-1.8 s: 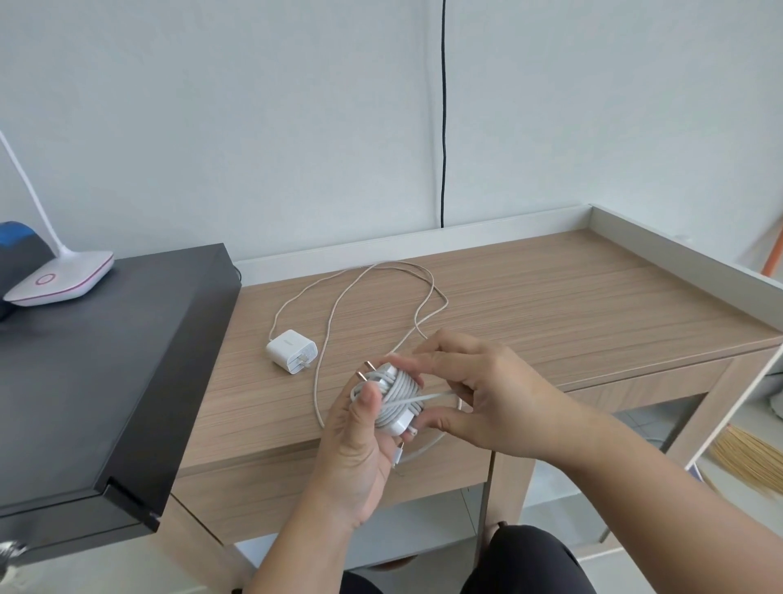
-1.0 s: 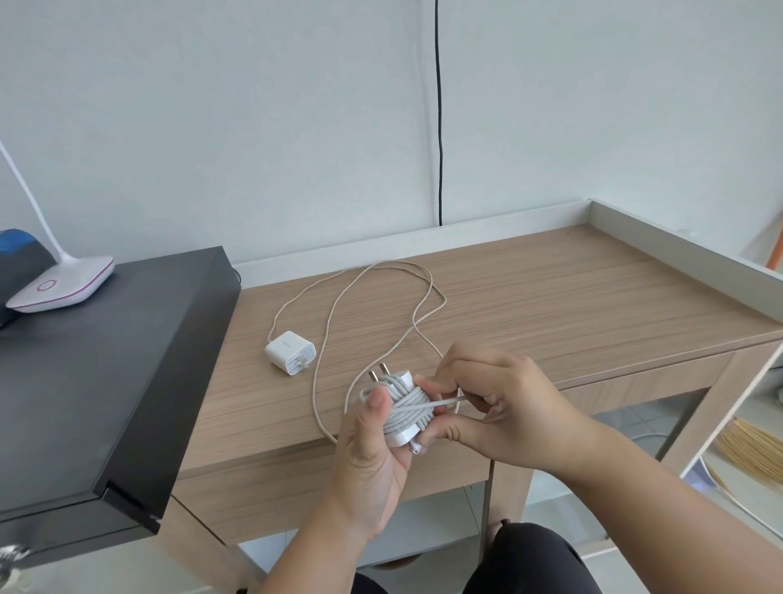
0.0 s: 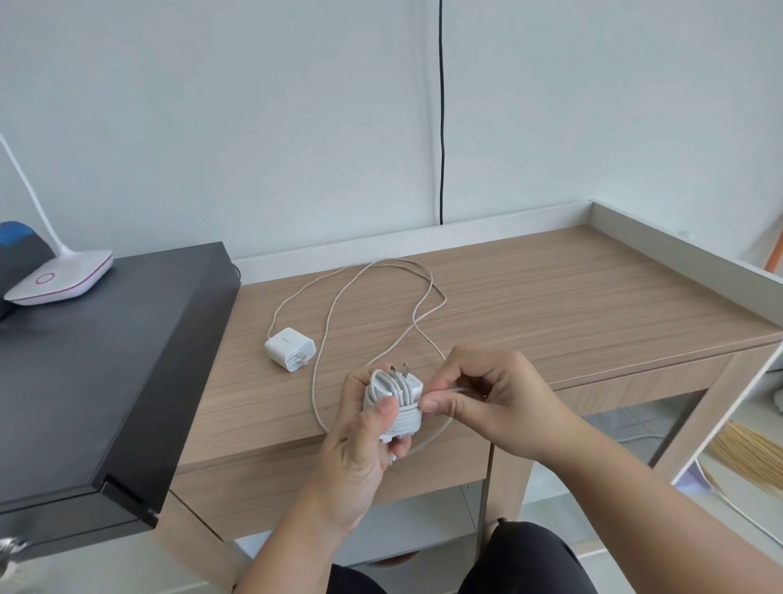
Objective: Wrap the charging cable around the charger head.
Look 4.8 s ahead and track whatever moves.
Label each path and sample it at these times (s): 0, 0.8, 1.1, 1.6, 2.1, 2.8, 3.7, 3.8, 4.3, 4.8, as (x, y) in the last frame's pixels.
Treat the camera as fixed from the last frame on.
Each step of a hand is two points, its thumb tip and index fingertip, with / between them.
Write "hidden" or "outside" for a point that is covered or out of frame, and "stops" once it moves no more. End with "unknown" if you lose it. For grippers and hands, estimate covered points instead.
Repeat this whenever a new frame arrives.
white round-pin charger with cable: (394, 404) (390, 388) (385, 399) (391, 397) (391, 400) (405, 398) (415, 404) (413, 401) (416, 402) (417, 381)
left hand: (407, 401)/(408, 379) (364, 373)/(407, 367) (373, 367)/(406, 375) (377, 368)/(419, 377) (413, 394)/(423, 387) (400, 380)/(435, 392) (404, 371)/(447, 385) (397, 367)/(435, 373) (404, 373)/(431, 370) (405, 352)/(434, 350)
right hand: (423, 400)/(428, 399) (423, 384)/(421, 377) (405, 408)/(418, 397) (413, 401)/(436, 359) (419, 389)/(414, 374) (427, 374)/(429, 370) (443, 375)/(451, 379) (441, 377)/(449, 381) (446, 384)/(459, 391) (449, 360)/(440, 354)

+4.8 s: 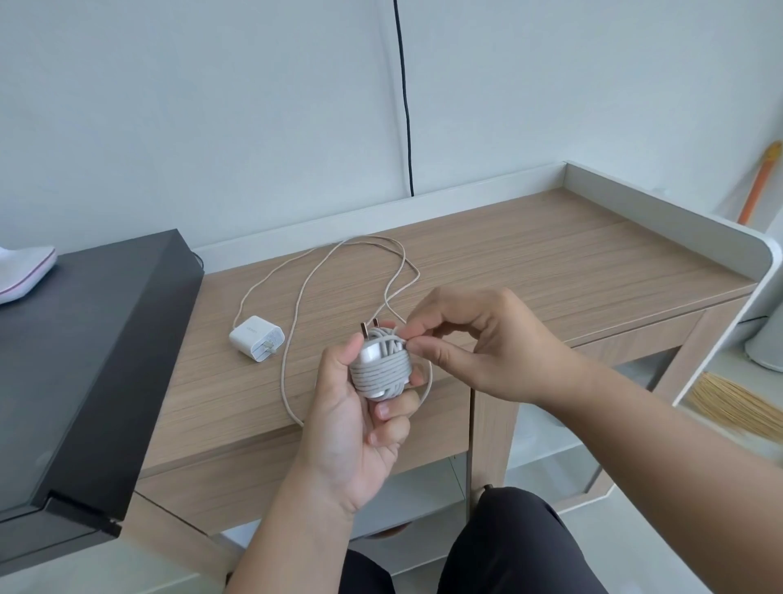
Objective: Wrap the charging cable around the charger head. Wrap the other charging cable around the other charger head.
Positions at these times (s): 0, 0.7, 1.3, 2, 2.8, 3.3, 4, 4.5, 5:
white round-pin charger with cable: (380, 364) (375, 357) (372, 361) (374, 373) (383, 346) (388, 318) (447, 291) stops
white square charger with cable: (257, 338) (257, 338) (257, 338) (257, 338) (257, 338) (257, 338) (260, 335) (252, 346) (238, 366)
left hand: (365, 335)/(399, 330) (367, 337)/(392, 326) (387, 357)/(395, 331) (391, 372)/(394, 342) (369, 325)/(403, 318) (374, 301)/(378, 301) (270, 333)/(263, 311) (254, 344)/(268, 333) (261, 362)/(245, 354)
right hand: (412, 339)/(403, 334) (406, 334)/(397, 331) (404, 342)/(399, 341) (405, 360)/(397, 356) (412, 347)/(399, 307) (383, 349)/(384, 290) (436, 306)/(436, 261) (446, 309)/(463, 251) (362, 360)/(344, 320)

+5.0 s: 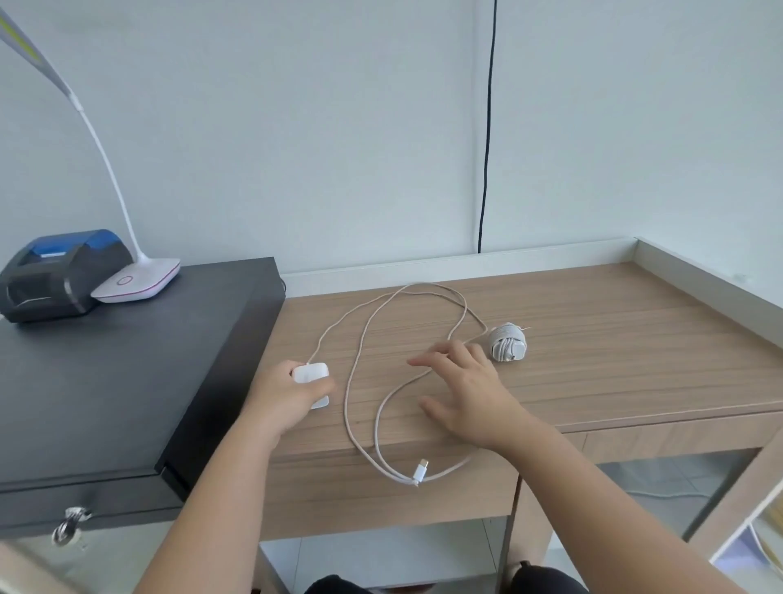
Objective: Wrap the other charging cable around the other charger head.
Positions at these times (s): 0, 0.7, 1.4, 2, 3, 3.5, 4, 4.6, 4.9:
white square charger with cable: (311, 385) (311, 422) (320, 352) (334, 385) (336, 412) (312, 350) (342, 365) (375, 409) (375, 416)
left hand: (332, 384)/(317, 375) (312, 415)/(320, 386) (322, 355)/(312, 333) (343, 390)/(323, 349) (328, 408)/(339, 362) (310, 347)/(309, 327) (351, 358)/(329, 337) (381, 409)/(374, 362) (383, 423)/(383, 374)
right hand: (422, 399)/(410, 359) (324, 357)/(312, 351) (364, 397)/(345, 392) (366, 368)/(366, 389) (336, 327)/(352, 353) (356, 382)/(376, 414) (371, 386)/(377, 400) (383, 357)/(402, 359) (380, 356)/(396, 364)

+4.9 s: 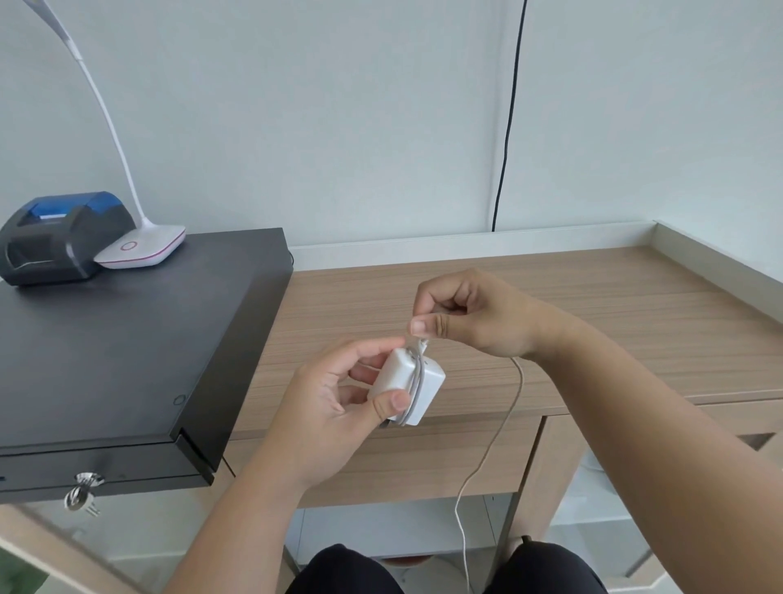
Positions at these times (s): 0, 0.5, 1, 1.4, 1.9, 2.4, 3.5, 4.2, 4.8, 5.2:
white square charger with cable: (410, 387) (396, 344) (379, 337) (389, 335) (385, 342) (377, 340) (391, 342) (398, 361) (419, 404) (414, 402)
left hand: (412, 396)/(410, 346) (392, 341)/(379, 304) (377, 337)/(355, 298) (381, 340)/(367, 300) (371, 336)/(367, 312) (373, 338)/(353, 309) (387, 345)/(378, 314) (397, 366)/(384, 322) (416, 406)/(417, 358) (411, 405)/(409, 362)
right hand: (407, 327)/(424, 337) (409, 316)/(408, 352) (414, 367)/(397, 371) (404, 366)/(393, 352) (412, 361)/(407, 350) (410, 373)/(417, 392) (414, 348)/(415, 378) (424, 377)/(434, 386) (424, 344)/(438, 356) (419, 346)/(435, 360)

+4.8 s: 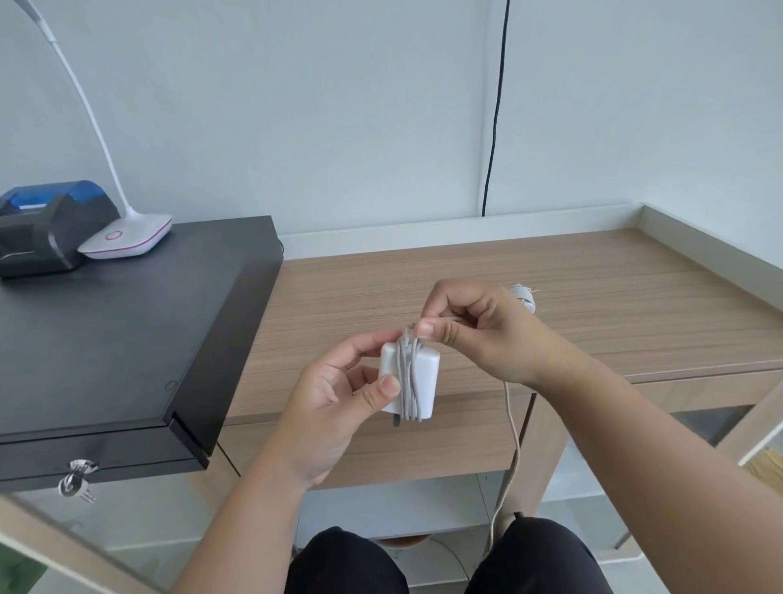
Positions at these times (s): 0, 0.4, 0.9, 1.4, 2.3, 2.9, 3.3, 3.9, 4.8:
white square charger with cable: (410, 381) (405, 379) (403, 387) (397, 337) (389, 366) (372, 362) (376, 362) (384, 365) (407, 365)
left hand: (407, 381)/(407, 337) (401, 380)/(399, 341) (392, 386)/(399, 339) (378, 332)/(391, 312) (406, 346)/(406, 319) (363, 327)/(382, 319) (386, 343)/(391, 318) (417, 372)/(386, 333) (409, 372)/(398, 339)
right hand: (413, 323)/(428, 335) (409, 325)/(425, 338) (410, 333)/(421, 344) (424, 347)/(395, 340) (451, 345)/(449, 347) (490, 372)/(423, 339) (415, 348)/(399, 349) (431, 320)/(435, 340) (434, 334)/(432, 345)

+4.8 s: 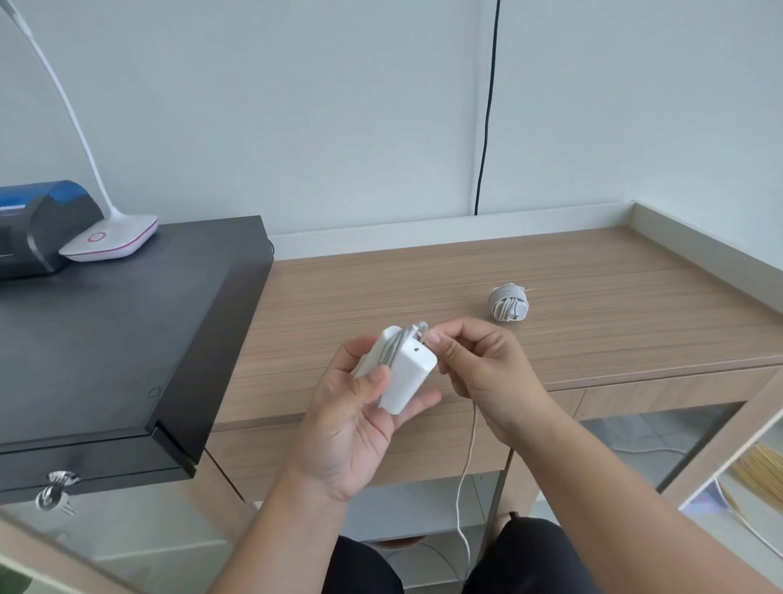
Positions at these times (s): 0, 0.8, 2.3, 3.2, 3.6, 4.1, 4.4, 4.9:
white square charger with cable: (399, 369) (424, 385) (384, 357) (410, 385) (403, 364) (383, 350) (388, 356) (387, 364)
left hand: (400, 377)/(389, 341) (422, 378)/(429, 358) (377, 354)/(386, 350) (402, 385)/(403, 360) (393, 367)/(401, 356) (382, 359)/(364, 338) (390, 366)/(374, 329) (365, 353)/(382, 333)
right hand: (427, 336)/(425, 347) (436, 340)/(435, 355) (416, 405)/(430, 422) (422, 340)/(436, 348) (415, 351)/(419, 386) (406, 394)/(412, 410) (419, 361)/(432, 380) (418, 337)/(459, 356)

